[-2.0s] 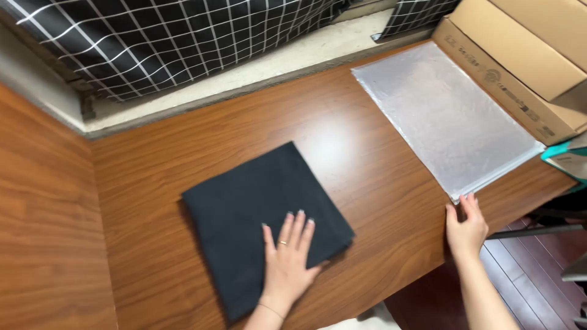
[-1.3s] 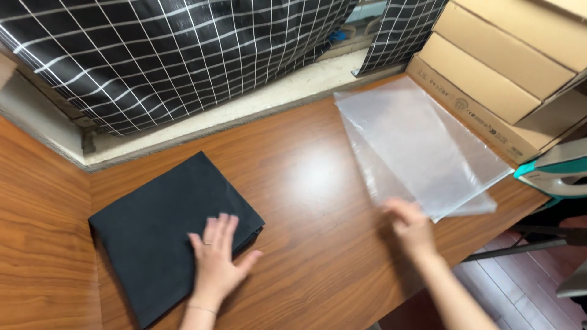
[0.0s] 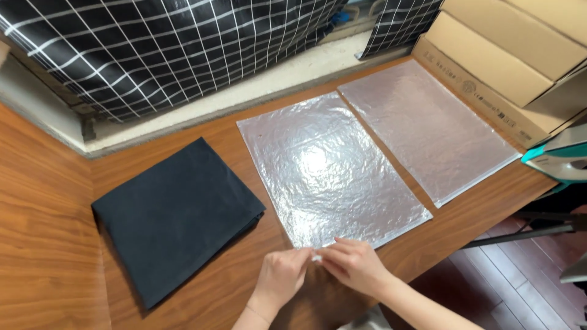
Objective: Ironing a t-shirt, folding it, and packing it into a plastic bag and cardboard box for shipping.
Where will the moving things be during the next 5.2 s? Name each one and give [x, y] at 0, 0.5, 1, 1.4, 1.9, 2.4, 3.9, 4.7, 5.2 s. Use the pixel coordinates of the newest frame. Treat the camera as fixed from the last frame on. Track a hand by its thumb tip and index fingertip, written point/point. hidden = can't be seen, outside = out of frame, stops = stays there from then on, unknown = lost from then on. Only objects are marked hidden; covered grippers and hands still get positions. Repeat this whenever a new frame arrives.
clear plastic zip bag: [330, 171] [327, 173] [316, 170] [309, 180] [308, 181] stops
left hand: [311, 256]/[311, 256] [298, 258]/[306, 261] [263, 252]/[274, 248] [300, 280]/[283, 276] [305, 273]/[302, 274] [302, 267]/[301, 272] [309, 266]/[305, 270] [347, 251]/[343, 249] [291, 271]/[290, 265]
right hand: [318, 260]/[316, 254] [320, 251]/[324, 256] [354, 247]/[357, 247] [405, 229]/[406, 224] [402, 228]/[403, 223] [361, 256]/[357, 245] [359, 251]/[357, 251] [356, 253]/[356, 244] [405, 225]/[405, 222]

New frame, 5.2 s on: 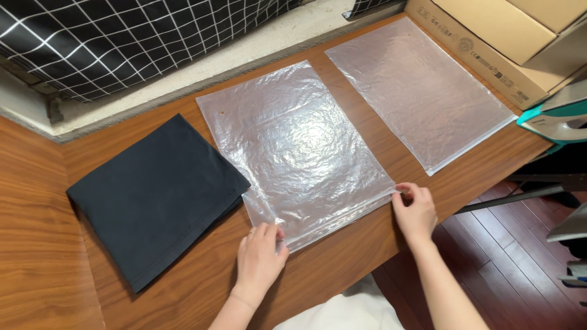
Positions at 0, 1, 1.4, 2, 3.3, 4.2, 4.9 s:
folded black t-shirt: [157, 199] [167, 204] [172, 196] [174, 224] [383, 240] [387, 238] [379, 235]
clear plastic zip bag: [293, 154] [314, 148] [314, 148] [314, 148] [290, 145] [282, 133] [279, 132]
left hand: [281, 246]/[280, 240] [204, 257]/[218, 248] [174, 251]/[185, 256] [136, 251]/[112, 262] [308, 235]/[302, 240] [298, 166]/[297, 172] [321, 165]/[329, 174]
right hand: [395, 194]/[396, 190] [165, 182]/[149, 143] [168, 175]/[160, 135] [176, 190]/[176, 190] [422, 236]/[409, 221] [430, 245]/[416, 226] [420, 207]/[403, 210]

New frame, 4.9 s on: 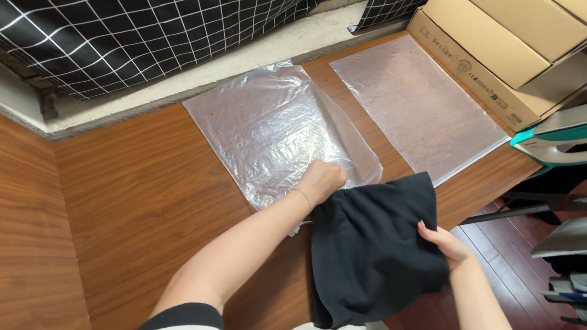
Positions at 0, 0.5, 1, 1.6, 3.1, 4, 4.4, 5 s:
folded black t-shirt: [378, 249] [357, 242] [353, 242] [342, 232] [317, 201] [231, 152] [235, 182] [267, 173]
clear plastic zip bag: [280, 139] [273, 139] [296, 133] [293, 133] [264, 135] [208, 144] [207, 166] [267, 168]
left hand: [323, 177]/[331, 186] [343, 171]/[348, 172] [377, 158]/[375, 156] [339, 178]/[341, 180] [261, 226]/[261, 205] [240, 224]/[246, 200] [299, 164]/[302, 165] [354, 215]/[352, 219]
right hand: [419, 223]/[401, 225] [386, 219]/[378, 218] [366, 204]/[360, 201] [368, 184]/[370, 195] [327, 229]/[326, 220] [246, 175]/[253, 173] [264, 191]/[264, 192] [280, 191]/[277, 196]

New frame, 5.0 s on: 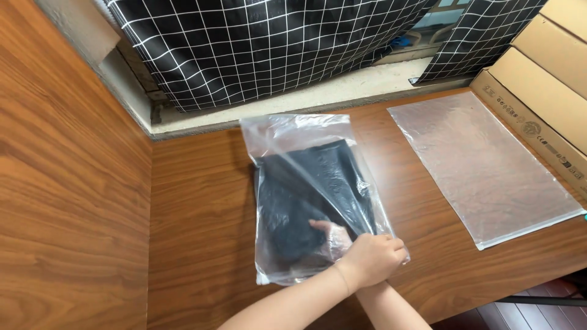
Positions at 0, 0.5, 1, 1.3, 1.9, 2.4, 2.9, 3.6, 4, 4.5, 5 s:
folded black t-shirt: [314, 200] [316, 188] [312, 155] [321, 162] [321, 162] [321, 162] [321, 162] [321, 162] [321, 162] [345, 251] [344, 256]
clear plastic zip bag: [316, 194] [313, 190] [312, 183] [316, 187] [320, 195] [322, 197] [324, 195] [323, 200] [324, 200] [338, 263] [338, 261]
left hand: [397, 257]/[394, 260] [252, 277]/[252, 257] [260, 283]/[278, 265] [266, 285]/[277, 274] [259, 281]/[250, 272] [259, 282]/[258, 298] [264, 286]/[259, 306] [262, 261]/[247, 235] [274, 240]/[287, 225] [274, 291]/[280, 308] [277, 281]/[257, 283]
right hand: [323, 220]/[319, 223] [320, 239]/[312, 209] [306, 172]/[307, 168] [328, 199]/[324, 187] [362, 295]/[350, 294] [260, 278]/[269, 300] [356, 272]/[357, 278] [414, 242]/[426, 219] [390, 227]/[374, 219] [418, 288]/[419, 309] [405, 288]/[419, 306]

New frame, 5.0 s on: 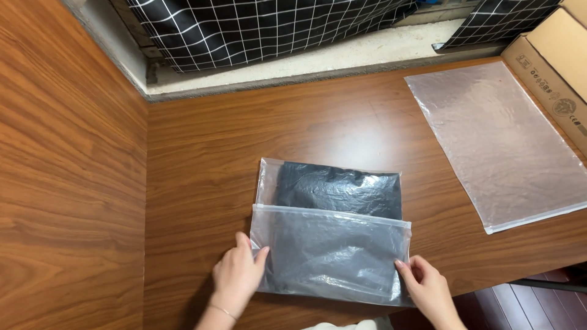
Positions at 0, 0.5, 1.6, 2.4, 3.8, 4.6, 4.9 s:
folded black t-shirt: [338, 229] [337, 226] [340, 210] [342, 234] [343, 233] [342, 233] [280, 239]
clear plastic zip bag: [330, 234] [329, 231] [328, 211] [332, 236] [331, 236] [329, 236] [266, 244]
left hand: [266, 249]/[247, 250] [314, 249]/[308, 215] [270, 195]/[265, 190] [237, 243]/[257, 241] [254, 223]/[259, 238] [256, 234]/[255, 234] [191, 243]/[191, 242]
right hand: [397, 263]/[409, 281] [334, 250]/[346, 221] [384, 207]/[385, 191] [437, 247]/[417, 236] [409, 233]/[402, 240] [402, 218]/[405, 220] [339, 228]/[344, 226]

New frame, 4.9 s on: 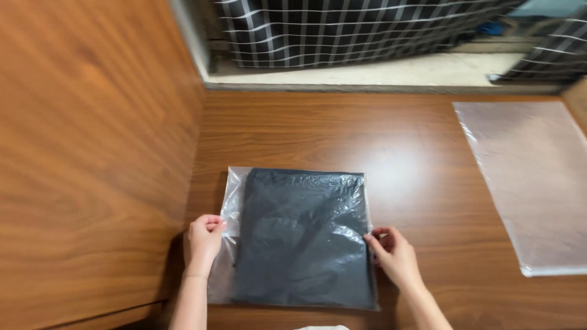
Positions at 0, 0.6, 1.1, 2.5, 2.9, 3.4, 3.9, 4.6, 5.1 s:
folded black t-shirt: [305, 238] [285, 240] [283, 235] hidden hidden hidden hidden hidden hidden
clear plastic zip bag: [293, 238] [274, 241] [272, 241] hidden hidden hidden hidden hidden hidden
left hand: [223, 224]/[223, 223] [239, 199]/[217, 181] [220, 227]/[195, 214] outside unknown
right hand: [366, 237]/[372, 237] [346, 237]/[351, 237] [350, 238]/[350, 235] outside outside outside outside outside outside

